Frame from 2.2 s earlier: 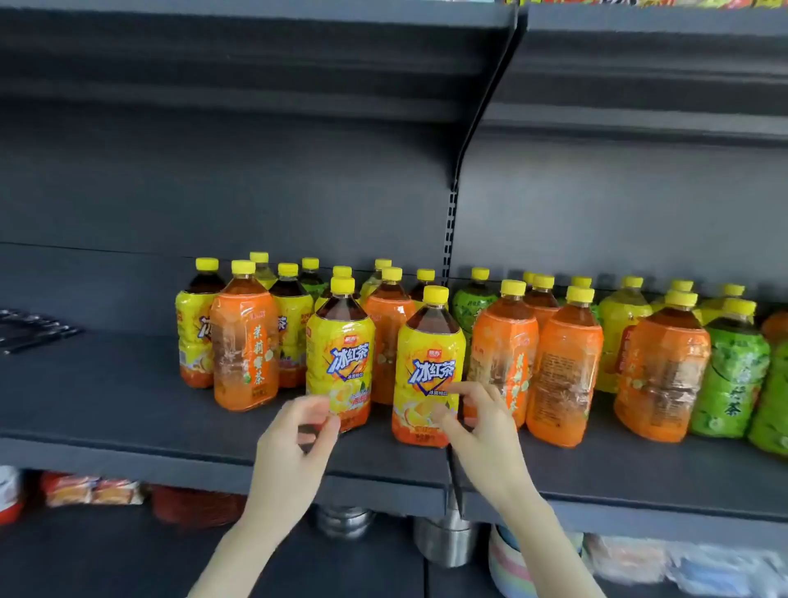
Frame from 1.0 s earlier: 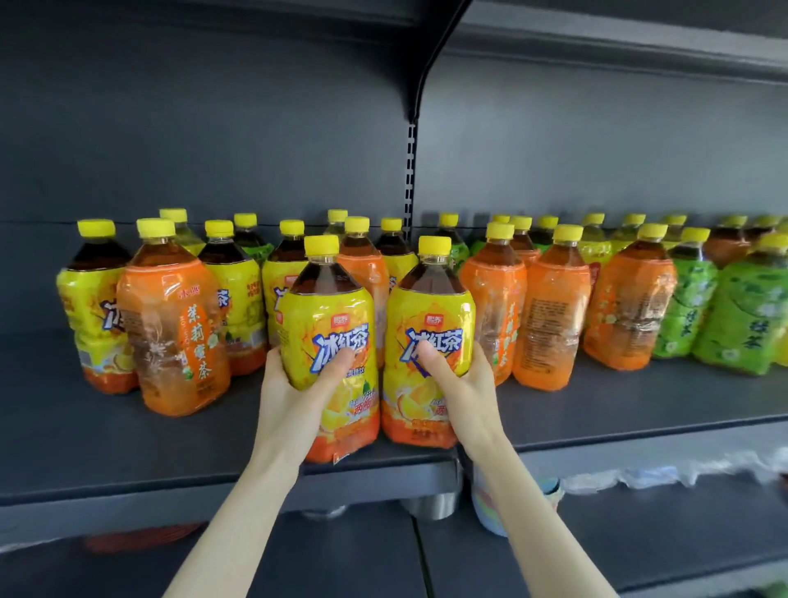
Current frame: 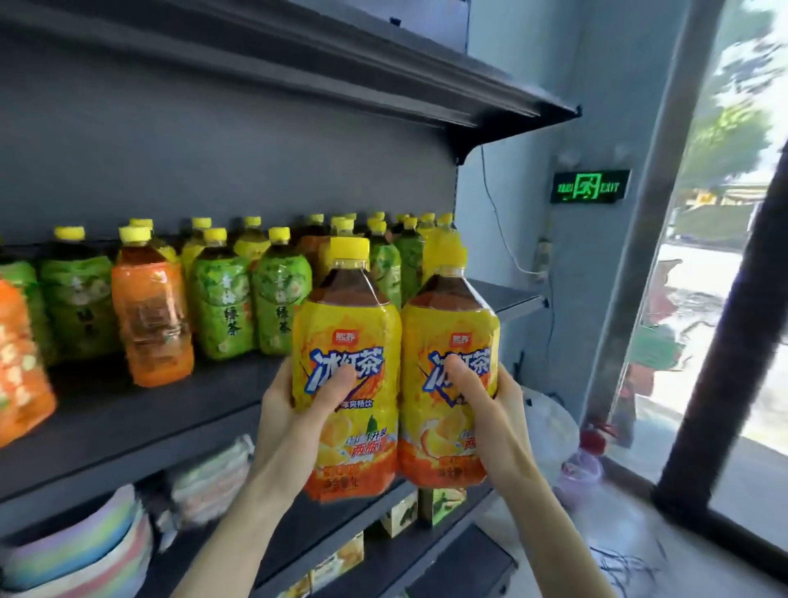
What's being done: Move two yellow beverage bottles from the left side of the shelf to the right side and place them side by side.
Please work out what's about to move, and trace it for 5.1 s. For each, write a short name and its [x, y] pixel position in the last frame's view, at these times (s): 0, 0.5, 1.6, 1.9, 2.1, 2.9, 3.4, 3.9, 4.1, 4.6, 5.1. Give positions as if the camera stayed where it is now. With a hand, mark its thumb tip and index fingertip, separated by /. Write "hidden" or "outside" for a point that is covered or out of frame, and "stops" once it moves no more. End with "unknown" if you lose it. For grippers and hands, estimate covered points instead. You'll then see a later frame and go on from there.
yellow-label iced tea bottle: [346, 372] [495, 294] [479, 260] [467, 262] [465, 261] [449, 256] [447, 255] [441, 256] stops
yellow-label iced tea bottle: [448, 366] [552, 298] [504, 255] [495, 253] [490, 255] [471, 252] stops
left hand: [360, 381]/[345, 341] [512, 290]/[493, 278] [495, 256]/[474, 248] [494, 260]/[454, 258] [487, 266]/[460, 261] [467, 257]/[445, 251] [463, 266]/[451, 240] [458, 268]/[449, 234] [458, 268]/[451, 233] [479, 257]/[472, 258] [466, 253]/[425, 242]
right hand: [446, 364]/[440, 354] [552, 289]/[545, 298] [510, 252]/[496, 253] [501, 252]/[487, 255] [495, 267]/[493, 253] [477, 260]/[476, 253] [474, 260]/[480, 232] [470, 258]/[478, 225] [471, 259]/[479, 225] [486, 258]/[480, 256] [446, 243]/[442, 234]

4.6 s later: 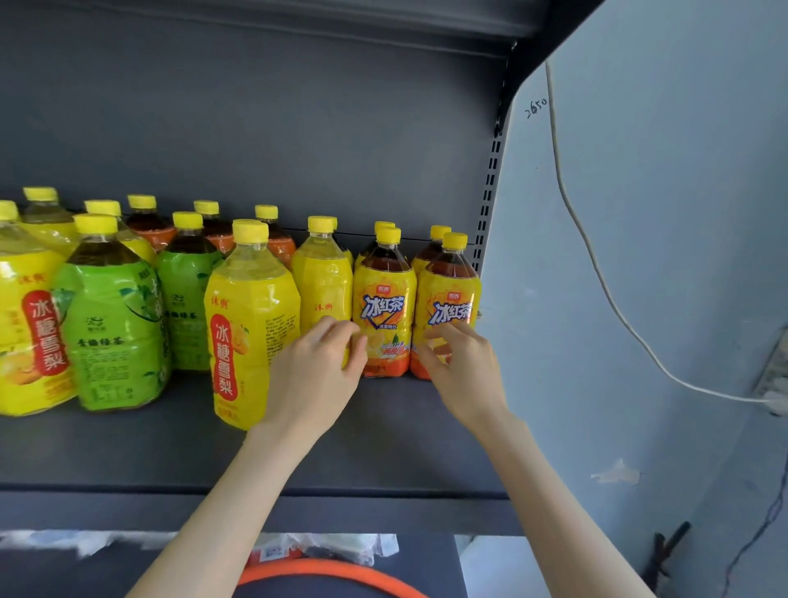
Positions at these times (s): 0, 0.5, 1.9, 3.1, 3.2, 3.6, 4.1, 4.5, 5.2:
yellow pear drink bottle: [251, 327] [255, 331] [215, 332] outside outside outside outside outside outside
yellow pear drink bottle: [321, 284] [321, 297] [297, 334] outside outside outside outside outside outside
left hand: [363, 338]/[355, 334] [264, 322]/[212, 275] [201, 348]/[188, 307] outside outside outside outside outside outside
right hand: [420, 342]/[421, 333] [314, 287]/[332, 265] [251, 345]/[301, 321] outside outside outside outside outside outside

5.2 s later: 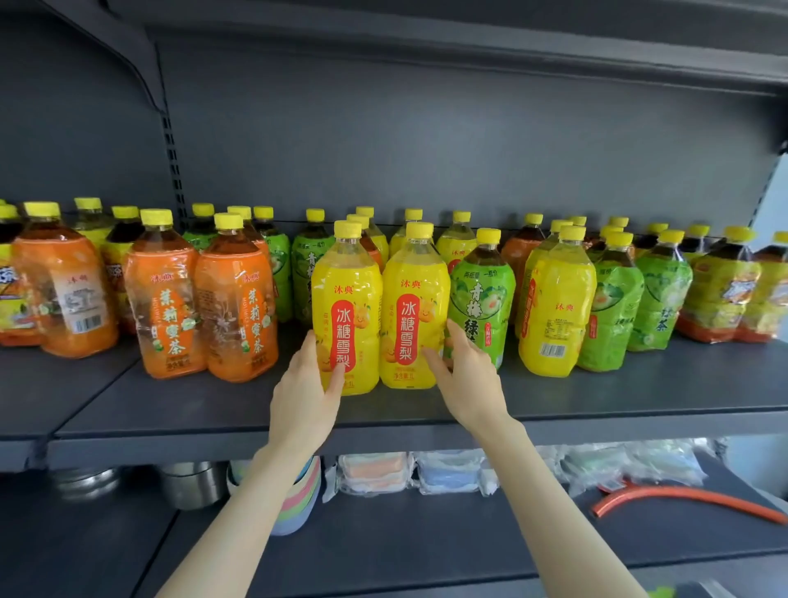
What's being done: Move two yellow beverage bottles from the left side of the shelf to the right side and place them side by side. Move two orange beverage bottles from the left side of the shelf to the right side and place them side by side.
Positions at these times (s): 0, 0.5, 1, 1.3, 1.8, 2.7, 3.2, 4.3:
yellow-label iced tea bottle: [11, 281] [11, 281] [11, 281] [11, 281] [11, 281] outside outside outside
yellow-label iced tea bottle: [119, 265] [119, 265] [119, 265] [119, 265] [119, 265] [119, 265] [119, 265] [32, 297]
orange jasmine tea bottle: [64, 284] [64, 284] [64, 284] [64, 284] [55, 283] [49, 281] [37, 271] [24, 270]
left hand: [345, 358]/[318, 325] [226, 321]/[220, 321] outside outside outside outside outside outside
right hand: [425, 344]/[447, 315] [326, 300]/[326, 297] [23, 328]/[29, 323] outside [14, 265]/[63, 219] [30, 269]/[74, 230] [23, 266]/[66, 235] [2, 302]/[64, 260]

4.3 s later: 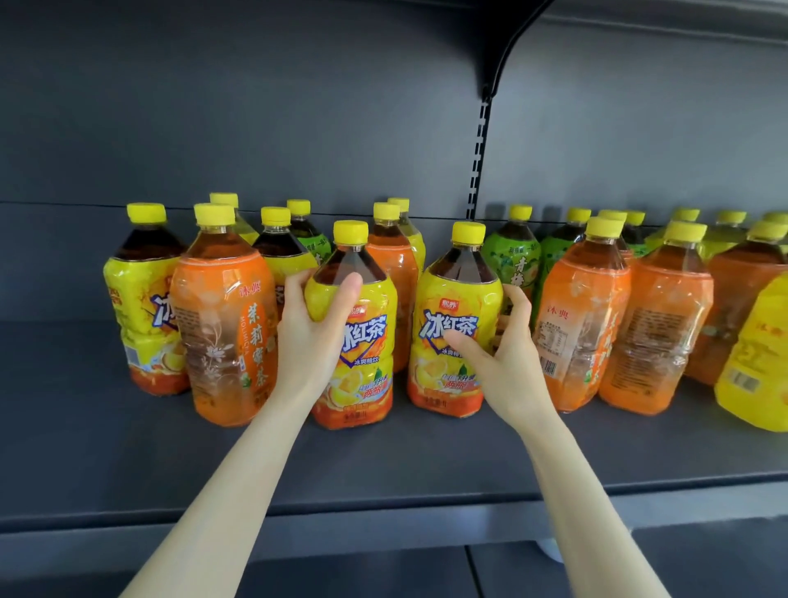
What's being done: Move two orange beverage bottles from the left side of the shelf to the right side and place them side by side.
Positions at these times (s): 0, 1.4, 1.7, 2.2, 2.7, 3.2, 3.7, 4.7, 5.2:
yellow-label iced tea bottle: [352, 329] outside outside outside outside outside outside outside outside
yellow-label iced tea bottle: [454, 323] outside outside outside outside outside outside outside outside
left hand: [354, 275]/[327, 260] outside outside outside outside outside outside outside outside
right hand: [442, 330]/[493, 279] outside unknown

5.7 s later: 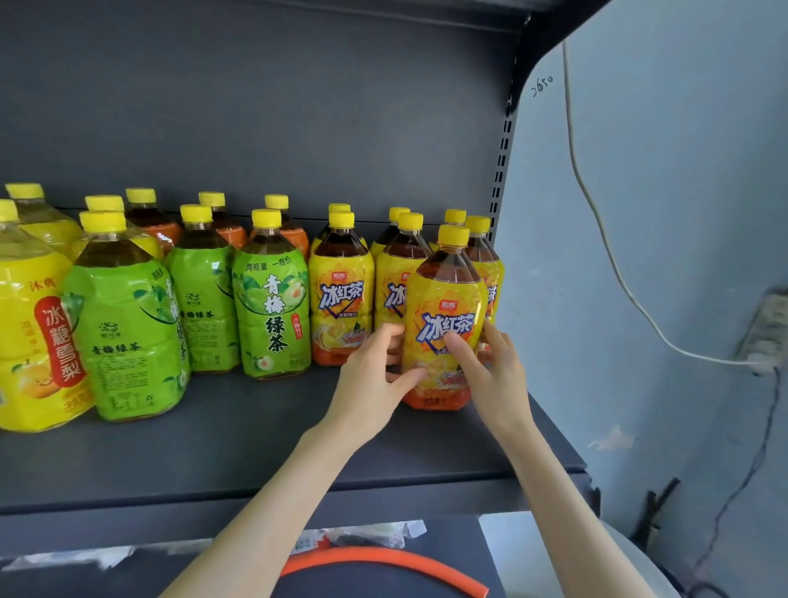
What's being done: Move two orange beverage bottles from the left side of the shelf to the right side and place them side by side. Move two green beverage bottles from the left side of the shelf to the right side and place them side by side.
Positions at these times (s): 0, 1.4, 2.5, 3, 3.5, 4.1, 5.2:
yellow-label iced tea bottle: [443, 321] [480, 313] [484, 315] stops
green plum tea bottle: [126, 321] [126, 321] [126, 321] [126, 321] [126, 321] [138, 314] [80, 357]
green plum tea bottle: [271, 296] [271, 296] [271, 296] [271, 296] [271, 296] [265, 298] [217, 346]
left hand: [426, 365]/[410, 324] [472, 360]/[456, 319] [473, 368]/[454, 325] [359, 363]/[355, 348] [125, 345]/[101, 313] [167, 314]/[90, 254] [46, 371]/[45, 322]
right hand: [443, 328]/[449, 318] [482, 316]/[471, 302] [486, 323]/[488, 314] [432, 341]/[437, 327] [240, 320]/[257, 301] [226, 285]/[286, 233] [152, 348]/[211, 318]

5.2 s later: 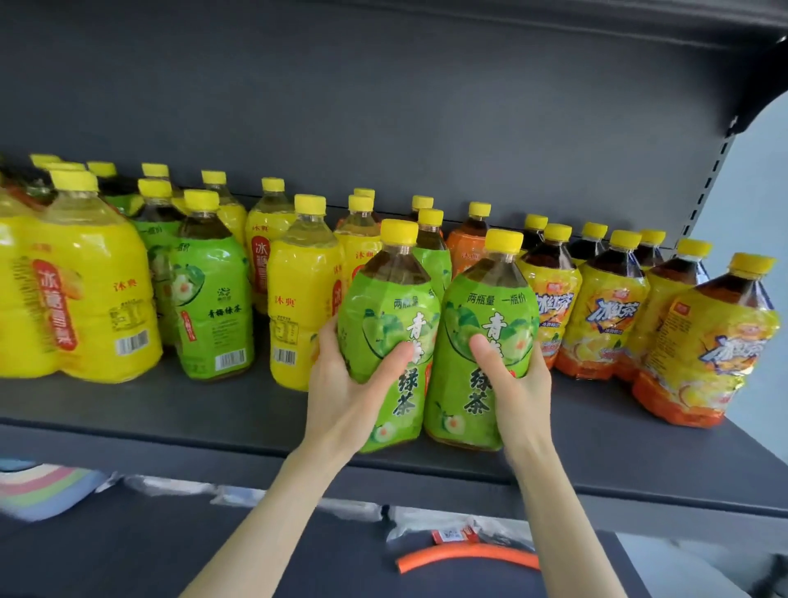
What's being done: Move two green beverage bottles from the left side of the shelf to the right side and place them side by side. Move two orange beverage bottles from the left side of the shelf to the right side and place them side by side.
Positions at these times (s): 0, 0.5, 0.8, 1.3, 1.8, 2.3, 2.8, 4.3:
green plum tea bottle: [387, 339] [24, 385] outside outside outside outside outside outside
green plum tea bottle: [483, 343] [209, 367] outside outside outside outside outside outside
left hand: [415, 351]/[366, 306] outside/[16, 331] outside outside outside outside outside outside
right hand: [466, 340]/[484, 317] [136, 370]/[235, 321] outside outside outside outside outside outside

